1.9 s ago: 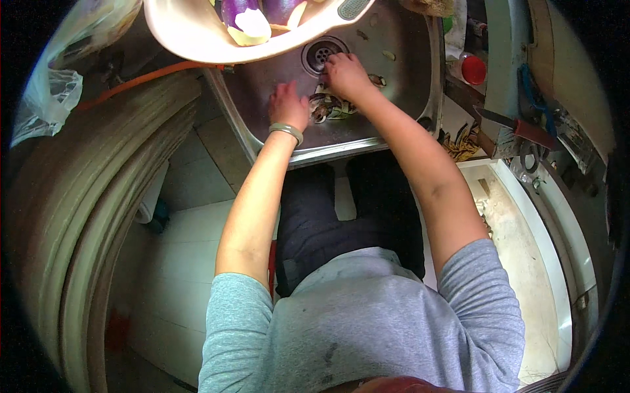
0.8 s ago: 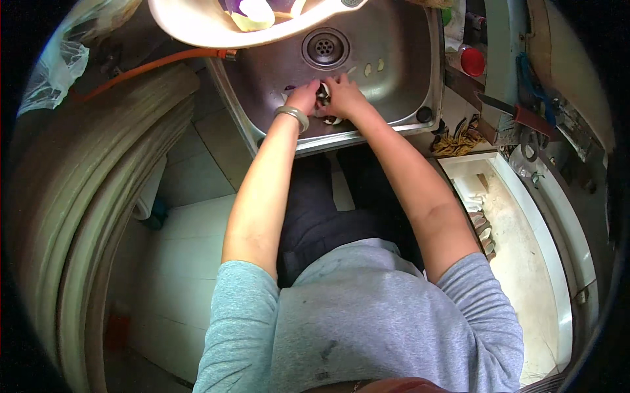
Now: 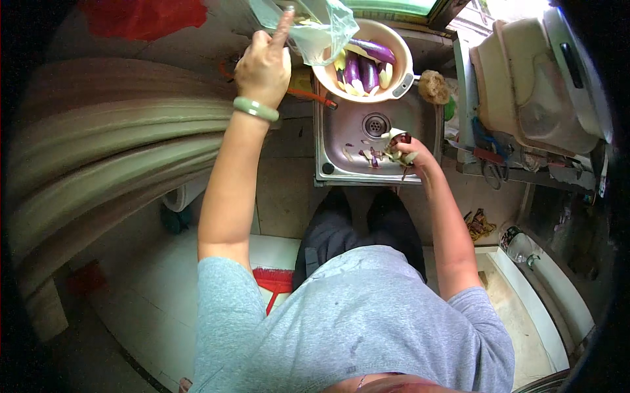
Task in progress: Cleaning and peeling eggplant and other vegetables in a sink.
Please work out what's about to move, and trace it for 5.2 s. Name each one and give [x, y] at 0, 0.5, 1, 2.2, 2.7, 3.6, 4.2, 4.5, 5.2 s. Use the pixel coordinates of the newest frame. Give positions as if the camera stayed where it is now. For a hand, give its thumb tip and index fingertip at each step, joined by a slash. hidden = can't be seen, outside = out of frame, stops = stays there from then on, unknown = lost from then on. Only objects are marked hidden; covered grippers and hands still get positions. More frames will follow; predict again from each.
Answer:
clear plastic bag of scraps: [313, 28] [283, 37] hidden [280, 50] [280, 50] [280, 50] [280, 50] [280, 50] [297, 35]
bunch of eggplant peels: [399, 147] [274, 20] hidden hidden hidden hidden hidden hidden hidden
bunch of eggplant peels: [368, 156] [368, 156] [368, 156] [362, 173] [390, 156] [395, 156] [397, 163] [373, 69] [296, 20]
left hand: [287, 49]/[289, 20] [276, 59]/[277, 51] [317, 112]/[316, 98] [360, 166]/[362, 170] [373, 143]/[373, 140] [370, 175]/[368, 174] [393, 157]/[395, 155] [356, 57]/[370, 48] [263, 22]/[267, 23]
right hand: [396, 148]/[389, 142] [261, 4]/outside [404, 115]/[404, 110] [358, 180]/[363, 170] [386, 140]/[381, 143] [388, 152]/[388, 155] [395, 140]/[391, 141] [364, 32]/[355, 39] [273, 9]/[275, 10]

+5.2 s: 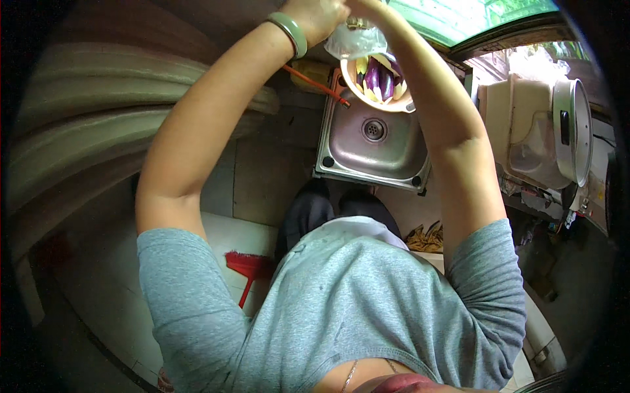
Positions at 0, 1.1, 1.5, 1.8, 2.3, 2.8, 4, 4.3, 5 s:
clear plastic bag of scraps: [354, 35] [352, 19] stops
beige curtain: [98, 118] [98, 118] [98, 118] [177, 117] [180, 148] [194, 155] [121, 102] stops
left hand: [338, 15]/[338, 16] [268, 42]/[251, 32] [262, 115]/[253, 102] [233, 100]/[209, 96] [192, 129]/[190, 123] [201, 126]/[198, 121] [278, 128]/[282, 121] [271, 66]/[255, 53] [265, 37]/[258, 32]
right hand: [334, 1]/[333, 3] [358, 140]/[353, 139] [293, 165]/[288, 160] [285, 155]/[284, 156] [299, 132]/[303, 130] [295, 128]/[299, 125] outside [419, 41]/[419, 22] [365, 112]/[364, 111]

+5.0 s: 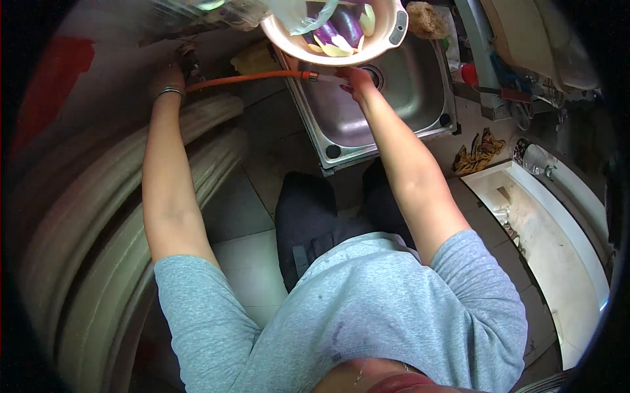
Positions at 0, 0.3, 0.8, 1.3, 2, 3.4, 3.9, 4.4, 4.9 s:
blue peeler: [510, 77] [510, 77] [510, 77] [510, 77] [510, 77] [360, 89] [352, 94] [348, 106] [341, 109]
left hand: [179, 65]/[170, 65] [191, 72]/[174, 69] [338, 58]/[356, 65] [341, 63]/[355, 62] [435, 103]/[432, 101] [360, 76]/[359, 77] [352, 80]/[354, 83] [352, 85]/[353, 85] [342, 88]/[344, 93]
right hand: [342, 67]/[340, 66] [331, 68]/[334, 61] [334, 68]/[330, 67] [337, 73]/[339, 63] [513, 95]/[518, 78] [512, 85]/[514, 80] [374, 88]/[369, 82] [414, 71]/[412, 62] [425, 61]/[423, 55]

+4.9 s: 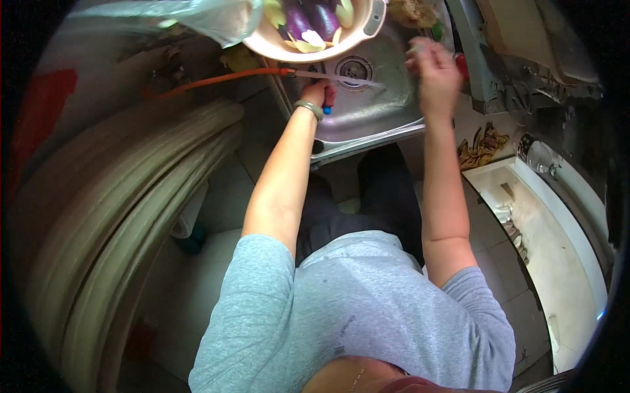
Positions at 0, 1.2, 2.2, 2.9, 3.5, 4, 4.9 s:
red-handled knife: hidden hidden [360, 91] [370, 66] stops
blue peeler: [326, 103] [346, 84] [345, 96] [344, 79] [364, 90] [377, 39] outside
left hand: [329, 81]/[331, 87] [354, 74]/[354, 79] [346, 88]/[353, 91] [328, 75]/[338, 79] [362, 126]/[340, 107] [333, 197]/[314, 187] [359, 249]/[349, 241]
right hand: [406, 53]/[405, 46] [400, 100]/[398, 92] [359, 81]/[352, 87] [331, 93]/[332, 91] [360, 78]/[360, 84] [386, 83]/[384, 71] outside

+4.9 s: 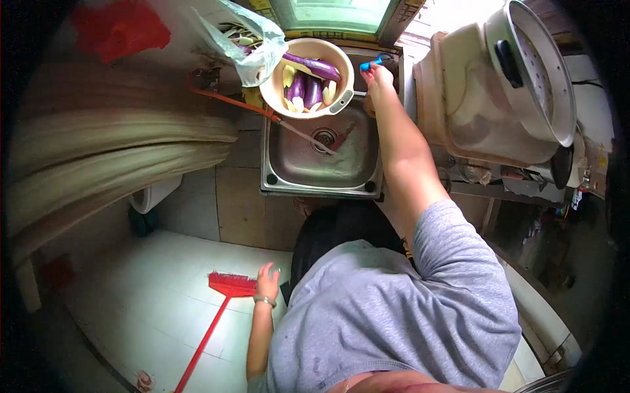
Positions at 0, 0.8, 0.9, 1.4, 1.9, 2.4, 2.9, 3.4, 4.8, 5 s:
blue peeler: [371, 65] [376, 52] [373, 52] [373, 52] [373, 52] [373, 52] [373, 52] hidden hidden hidden
grey-handled scissors: [433, 177] [433, 177] [433, 177] [433, 177] [402, 174] [201, 279] [206, 391] [206, 385] hidden hidden
left hand: [277, 272]/[272, 264] [278, 260]/[274, 250] [274, 249]/[270, 239] [336, 202]/[330, 178] [330, 223]/[321, 198] [227, 281]/[223, 279] [213, 378]/[214, 377] [217, 365]/[217, 367] [315, 137]/[318, 133] [323, 135]/[327, 133]
right hand: [369, 65]/[370, 64] [373, 56]/[372, 59] [373, 55]/[371, 58] [385, 173]/[384, 162] [410, 193]/[412, 170] [246, 252]/[224, 262] [312, 211]/[304, 215] [357, 204]/[351, 199] [310, 128]/[311, 128] [319, 130]/[319, 128]

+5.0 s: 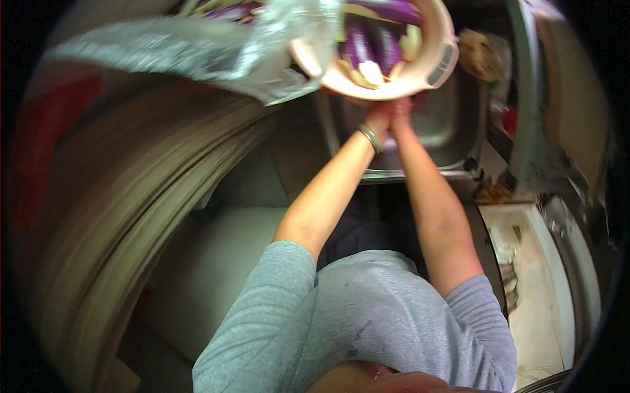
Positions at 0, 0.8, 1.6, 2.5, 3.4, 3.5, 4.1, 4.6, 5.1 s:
pink plastic basin: [376, 44] [376, 44] [373, 42] [404, 111] stops
long half-peeled eggplant: [379, 10] [379, 10] [379, 10] [419, 102] [402, 211] [401, 211] [405, 196] stops
red-handled knife: [417, 100] [403, 99] [456, 62] [457, 117] [428, 179] [427, 180] [413, 166] [413, 155] [412, 153]
left hand: [398, 97]/[400, 90] [180, 96]/[174, 88] [311, 68]/[277, 45] [403, 116]/[401, 91] [381, 148]/[406, 153] [381, 146]/[406, 152] [374, 137]/[404, 147] [378, 139]/[409, 154] [385, 140]/[407, 154]
right hand: [384, 82]/[382, 77] [405, 90]/[416, 93] [431, 67]/[435, 58] [452, 125]/[458, 112] [430, 176]/[427, 166] [428, 176]/[425, 166] [416, 162]/[415, 159] [413, 152]/[413, 151] [415, 146]/[416, 146]

